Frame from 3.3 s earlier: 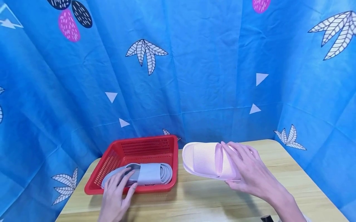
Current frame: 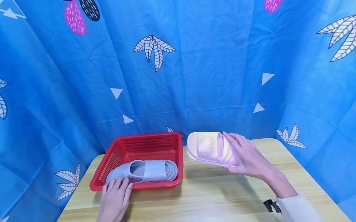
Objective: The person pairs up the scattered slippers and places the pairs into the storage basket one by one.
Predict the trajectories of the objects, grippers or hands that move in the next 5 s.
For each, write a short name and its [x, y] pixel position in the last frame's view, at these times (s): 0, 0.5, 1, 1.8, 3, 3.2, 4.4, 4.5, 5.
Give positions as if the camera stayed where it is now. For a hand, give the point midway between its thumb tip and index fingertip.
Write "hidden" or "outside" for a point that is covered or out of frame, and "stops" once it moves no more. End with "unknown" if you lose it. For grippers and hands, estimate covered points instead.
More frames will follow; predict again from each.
pair of pink slippers: [221, 149] [212, 147] [204, 145] [190, 142] [176, 143] [173, 144] [160, 144] [159, 144] [153, 146]
right hand: [223, 151] [213, 148] [205, 146] [192, 143] [178, 144] [176, 144] [161, 145] [159, 144] [153, 146]

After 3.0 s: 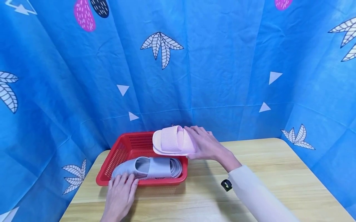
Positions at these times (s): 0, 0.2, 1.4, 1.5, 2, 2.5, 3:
pair of pink slippers: [181, 141] [179, 141] [166, 142] [165, 142] [158, 143] [153, 144] [152, 146]
right hand: [184, 142] [181, 142] [166, 142] [165, 142] [159, 144] [151, 145] [151, 148]

